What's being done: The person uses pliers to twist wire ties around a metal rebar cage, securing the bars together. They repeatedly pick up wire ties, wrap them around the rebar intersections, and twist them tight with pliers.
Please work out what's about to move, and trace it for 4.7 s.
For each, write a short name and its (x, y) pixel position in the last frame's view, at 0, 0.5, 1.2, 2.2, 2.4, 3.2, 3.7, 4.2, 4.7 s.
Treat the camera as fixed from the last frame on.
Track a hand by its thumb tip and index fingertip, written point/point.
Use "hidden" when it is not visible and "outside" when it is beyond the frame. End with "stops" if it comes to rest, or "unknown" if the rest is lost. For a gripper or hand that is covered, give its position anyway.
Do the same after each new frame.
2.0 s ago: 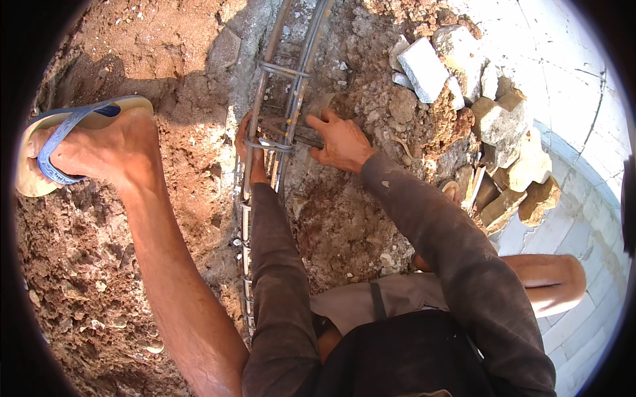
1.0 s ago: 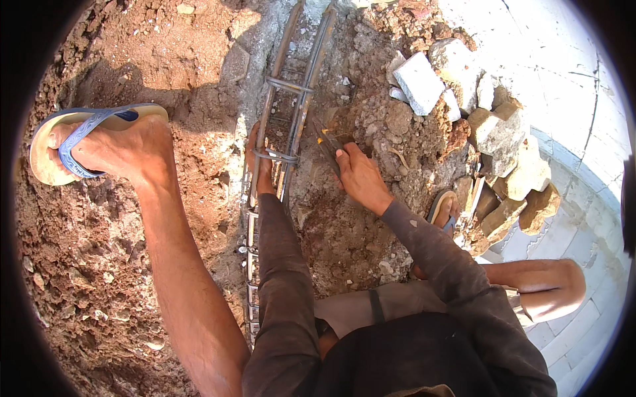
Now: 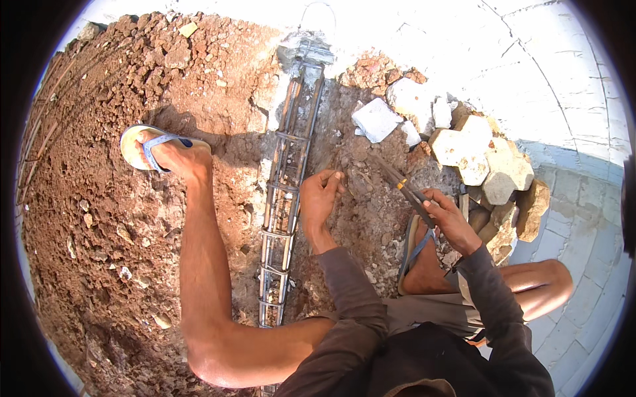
pliers with dark and yellow handles: (405, 190) hidden hidden (458, 197) stops
thin dark wire tie: hidden (404, 172) (388, 169) (299, 178) (300, 172) (370, 110) (369, 115) (363, 120) (364, 123)
left hand: (337, 176)/(337, 173) (398, 174)/(399, 170) (384, 164)/(385, 162) (291, 162)/(292, 162) (290, 157)/(289, 156) (295, 148)/(299, 146) (303, 151)/(304, 158) (297, 149)/(299, 154) (295, 152)/(290, 161)
right hand: (424, 203)/(420, 203) (432, 199)/(433, 180) (387, 175)/(382, 184) (310, 190)/(305, 192) (311, 181)/(310, 186) (371, 130)/(366, 127) (366, 135)/(362, 134) (363, 139)/(359, 137) (367, 143)/(361, 140)

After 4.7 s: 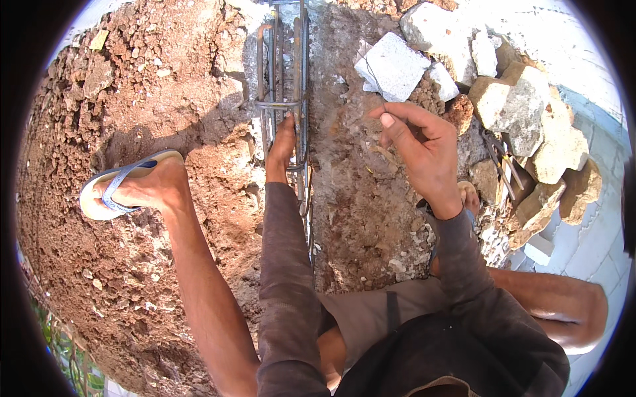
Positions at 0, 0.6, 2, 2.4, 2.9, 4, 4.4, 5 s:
thin dark wire tie: (376, 84) (337, 129) (374, 115) (368, 120) (410, 86) (383, 116) (377, 122) (486, 115)
left hand: (289, 113)/(287, 121) (287, 140)/(286, 133) (325, 160)/(312, 163) (331, 159)/(317, 160) (181, 228)/(164, 162) (325, 139)/(320, 146) (320, 140)/(319, 147) (324, 117)/(326, 125)
right hand: (386, 119)/(375, 111) (352, 144)/(350, 138) (385, 135)/(376, 126) (384, 133)/(374, 125) (414, 114)/(403, 107) (392, 132)/(385, 125) (390, 131)/(383, 125) (507, 130)/(496, 112)

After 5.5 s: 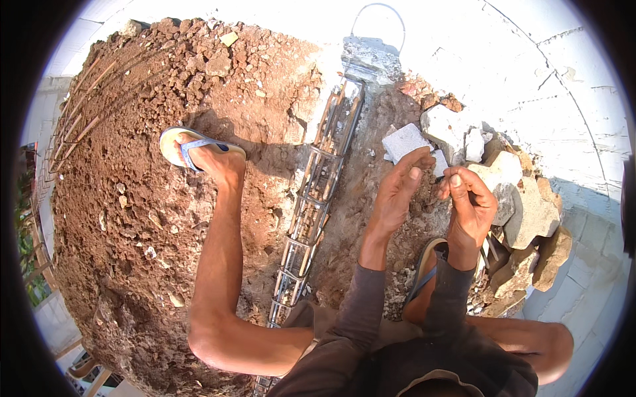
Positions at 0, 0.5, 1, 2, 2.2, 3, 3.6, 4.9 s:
thin dark wire tie: (437, 169) (297, 232) (267, 241) (276, 227) (306, 217) hidden hidden (327, 208)
left hand: (423, 170)/(425, 150) (286, 224)/(290, 216) (256, 237)/(259, 230) (256, 201)/(260, 204) (272, 204)/(277, 202) (306, 207)/(308, 204) (317, 201)/(319, 198) (328, 200)/(328, 193)
right hand: (451, 180)/(446, 171) (308, 245)/(304, 242) (295, 267)/(286, 261) (298, 244)/(293, 241) (314, 230)/(310, 232) (329, 217)/(327, 215) (335, 207)/(334, 205) (330, 210)/(332, 208)

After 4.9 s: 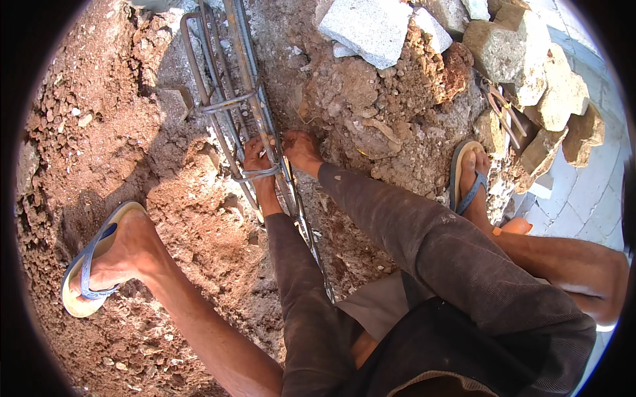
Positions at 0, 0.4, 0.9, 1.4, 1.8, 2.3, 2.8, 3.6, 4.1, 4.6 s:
pliers with dark and yellow handles: (503, 109) (503, 109) (503, 109) (503, 109) (503, 109) (503, 109) (503, 109) (531, 158) (324, 190) (316, 167)
left hand: (273, 142)/(267, 134) (268, 152)/(274, 146) (260, 145)/(271, 144) (272, 145)/(279, 146) (274, 143)/(281, 145) (272, 145)/(279, 145) stops
right hand: (283, 147)/(283, 143) (284, 146)/(283, 153) (283, 143)/(283, 151) (286, 143)/(283, 147) (291, 152)/(291, 140) (284, 142)/(282, 148) (433, 192)/(434, 180) (542, 184)/(541, 180) (335, 211)/(334, 208) (314, 187)/(316, 177)

